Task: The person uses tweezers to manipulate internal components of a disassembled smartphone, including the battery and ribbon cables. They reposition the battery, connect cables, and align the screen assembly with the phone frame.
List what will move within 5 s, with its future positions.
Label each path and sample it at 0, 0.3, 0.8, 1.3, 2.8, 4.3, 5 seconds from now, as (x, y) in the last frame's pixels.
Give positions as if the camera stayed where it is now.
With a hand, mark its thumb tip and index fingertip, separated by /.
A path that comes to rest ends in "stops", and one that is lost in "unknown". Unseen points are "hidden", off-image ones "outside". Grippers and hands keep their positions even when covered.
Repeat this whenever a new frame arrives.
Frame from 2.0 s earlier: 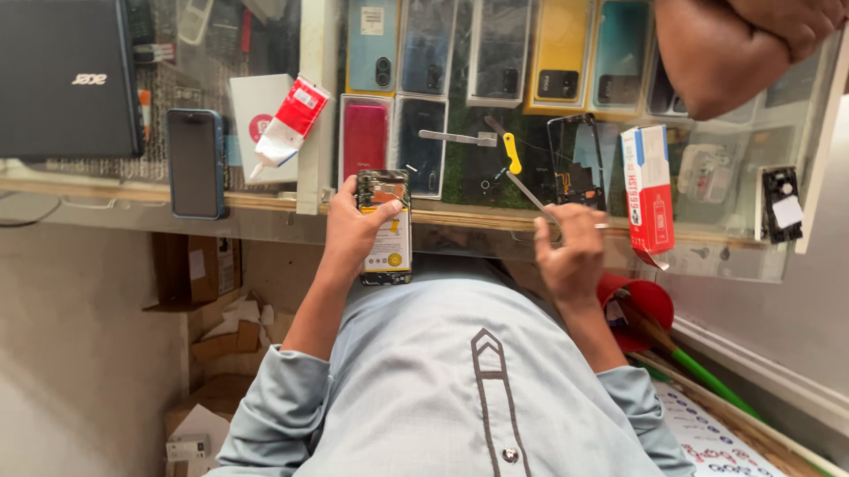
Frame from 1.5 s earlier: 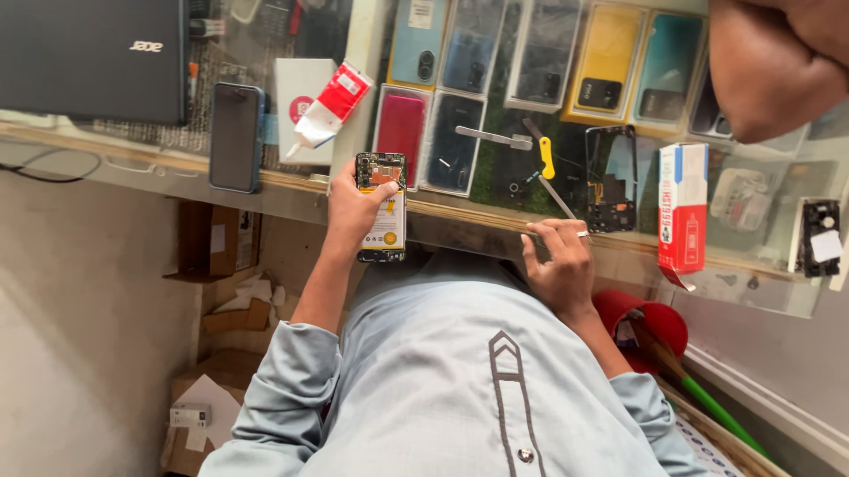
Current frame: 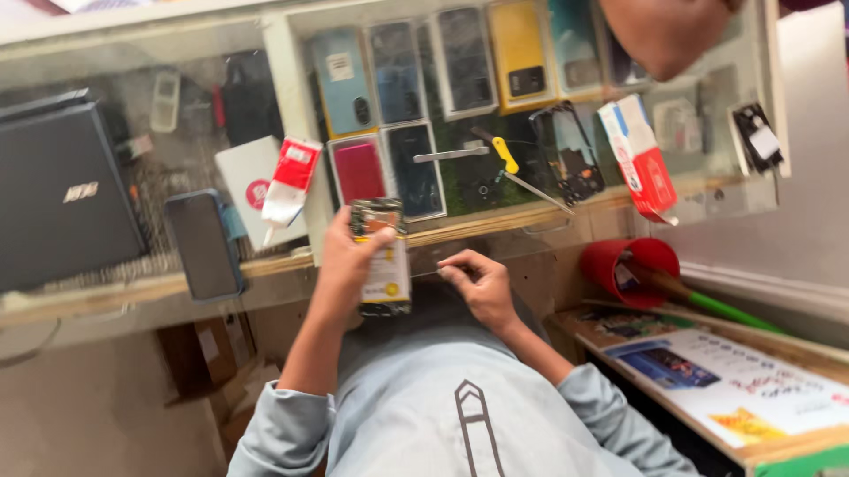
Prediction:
opened smartphone with yellow-white battery: (381, 257) (506, 280) outside outside (665, 410) (464, 336) (439, 289)
gray-black phone back cover: hidden hidden outside outside (809, 376) (532, 174) (449, 190)
colorful flat screen protector package: hidden hidden outside outside (809, 368) (525, 176) (436, 192)
left hand: (393, 232)/(380, 211) (528, 264)/(518, 243) outside/(769, 469) outside (682, 403)/(680, 382) (467, 323)/(462, 301) (441, 281)/(435, 261)
right hand: (444, 270)/(442, 265) (524, 307)/(516, 304) outside outside (763, 383)/(840, 370) (525, 204)/(559, 133) (450, 223)/(463, 157)

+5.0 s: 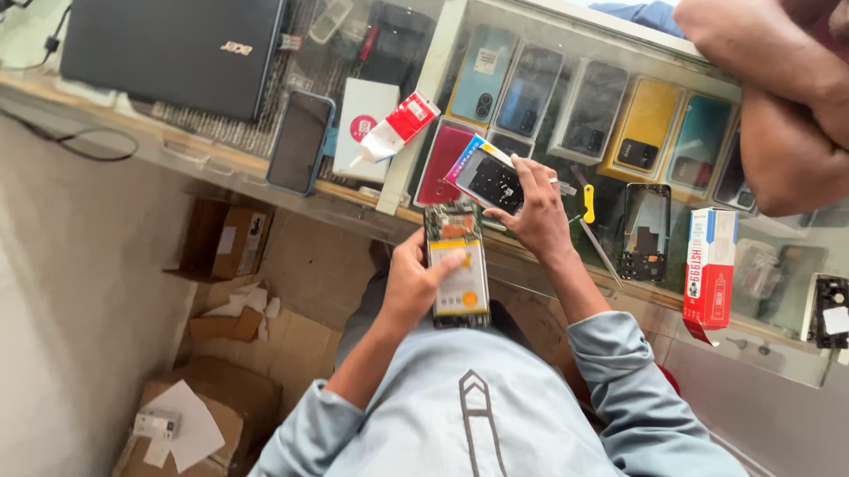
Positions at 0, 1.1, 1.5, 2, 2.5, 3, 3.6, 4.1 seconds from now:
opened smartphone with yellow-white battery: (456, 265) (435, 220) (437, 214) (446, 215) (473, 211) (502, 219) (494, 200) (488, 197)
black phone frame: (645, 232) (645, 232) (645, 232) (645, 232) (645, 232) (645, 232) (724, 212) (744, 200)
gray-black phone back cover: (494, 182) (522, 116) (539, 123) stops
colorful flat screen protector package: (483, 174) (489, 189) (489, 189) (499, 219) (540, 210) stops
left hand: (461, 257)/(461, 238) (435, 209)/(430, 192) (436, 203)/(432, 184) (451, 205)/(449, 193) (480, 212)/(472, 177) (499, 231)/(521, 205) (490, 235)/(504, 171) (549, 244)/(549, 212)
right hand: (483, 214)/(518, 154) (507, 140)/(539, 87) (520, 186)/(532, 162) (504, 209)/(516, 183) (541, 204)/(548, 188) (570, 243)/(574, 231) (628, 243)/(690, 223) (627, 240)/(695, 217)

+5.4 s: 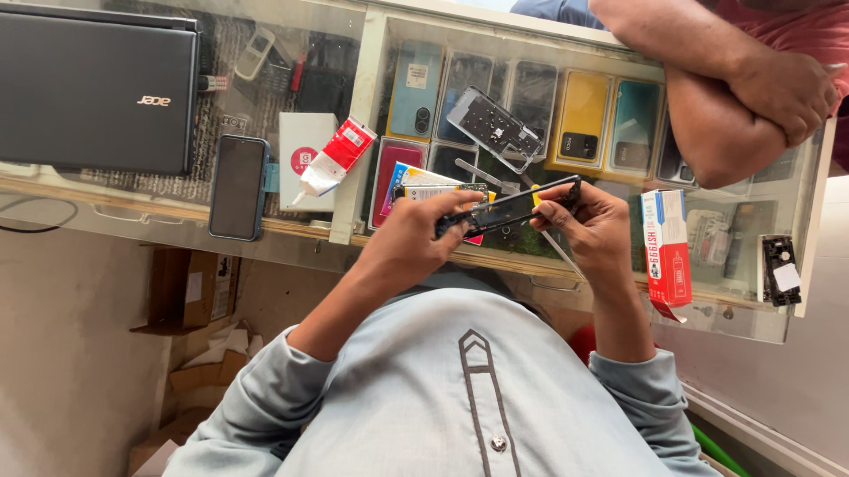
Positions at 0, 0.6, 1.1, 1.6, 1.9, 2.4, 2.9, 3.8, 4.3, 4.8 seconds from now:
black phone frame: (509, 209) (507, 210) (508, 217) (450, 191) (453, 190) (472, 190) (492, 194) (525, 219) (543, 230) (550, 236)
left hand: (465, 227)/(478, 194) (442, 210)/(447, 190) (445, 212)/(450, 194) (389, 191)/(389, 173) (390, 192)/(390, 175) (402, 199)/(403, 178) (421, 203)/(422, 176) (444, 227)/(444, 198) (460, 244)/(461, 212) (465, 247)/(469, 214)
right hand: (546, 203)/(543, 195) (524, 215)/(523, 209) (517, 218)/(517, 209) (561, 219)/(565, 209) (523, 222)/(523, 216) (540, 209)/(543, 206) (552, 264)/(543, 252) (535, 262)/(543, 255) (503, 270)/(507, 256) (503, 274)/(498, 258)

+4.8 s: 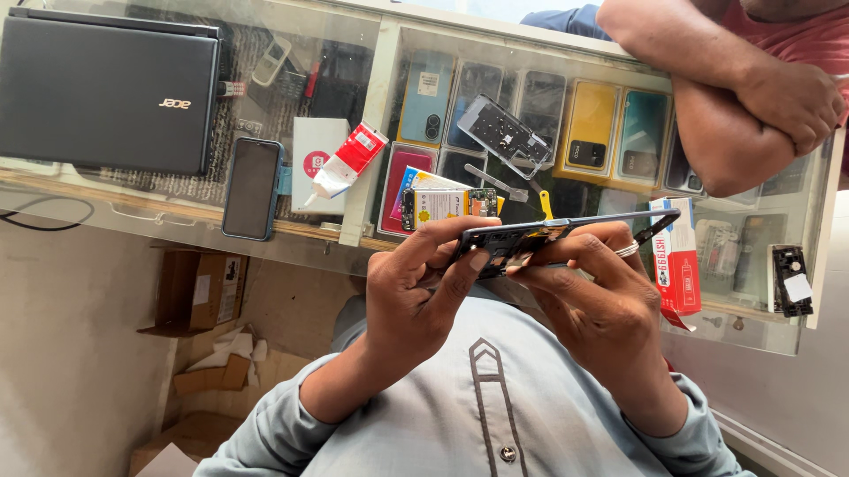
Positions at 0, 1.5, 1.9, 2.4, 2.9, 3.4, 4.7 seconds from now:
black phone frame: (568, 241) (574, 246) (564, 247) (564, 250) (570, 250) (584, 257) (559, 244)
left hand: (481, 251)/(485, 219) (462, 246)/(463, 216) (454, 248)/(452, 215) (455, 252)/(458, 220) (464, 252)/(464, 220) (516, 277)/(510, 239) (516, 266)/(515, 261)
right hand: (518, 280)/(513, 263) (626, 308)/(643, 202) (545, 292)/(556, 261) (537, 292)/(544, 270) (544, 286)/(551, 269) (547, 281)/(557, 268) (531, 283)/(542, 263)

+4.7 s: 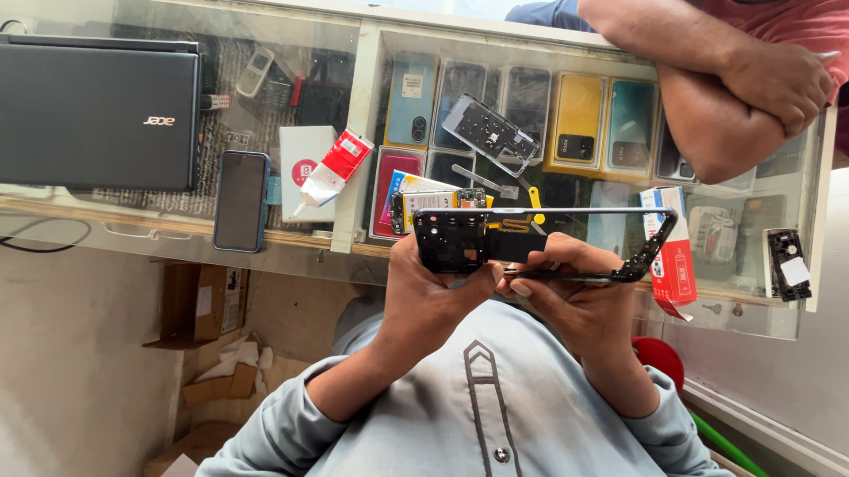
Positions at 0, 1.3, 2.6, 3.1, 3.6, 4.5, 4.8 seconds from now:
right hand: (520, 283)/(529, 261) (536, 274)/(542, 256) (526, 266)/(525, 260) (520, 270)/(523, 265) (524, 268)/(536, 273) (526, 275)/(540, 279) (525, 273)/(542, 286)

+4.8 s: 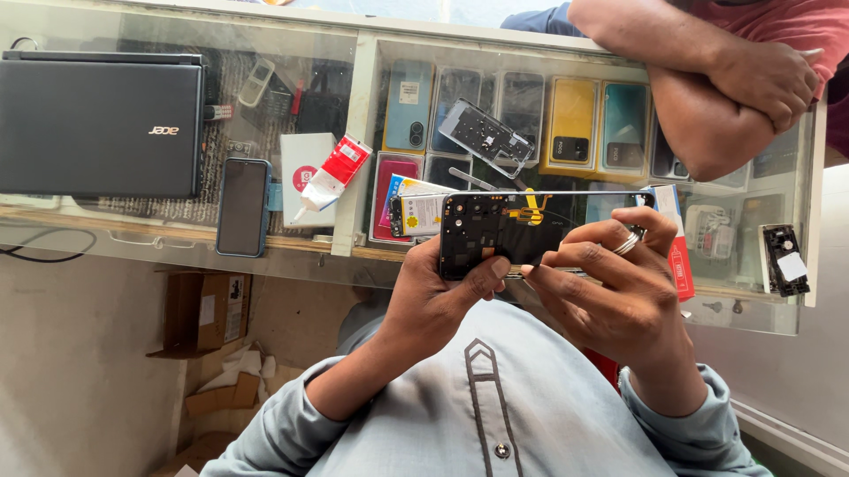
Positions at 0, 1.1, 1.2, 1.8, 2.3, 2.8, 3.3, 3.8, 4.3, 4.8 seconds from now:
black phone frame: (545, 233) (537, 241) (537, 242) (536, 240) (532, 234) (520, 252) (508, 263) (508, 266) (502, 294) (505, 311)
left hand: (502, 265)/(499, 264) (505, 275)/(508, 263) (505, 275)/(506, 263) (508, 277)/(509, 260) (505, 261)/(500, 255) (474, 224)/(457, 221) (498, 277)/(494, 262) (496, 271)/(493, 265) (490, 295)/(490, 292) (488, 314)/(491, 308)
right hand: (522, 270)/(538, 282) (513, 284)/(526, 279) (512, 284)/(526, 282) (514, 281)/(525, 279) (518, 272)/(529, 271) (522, 271)/(525, 264) (516, 276)/(521, 269) (516, 277)/(520, 272) (513, 307)/(515, 302) (519, 313)/(513, 317)

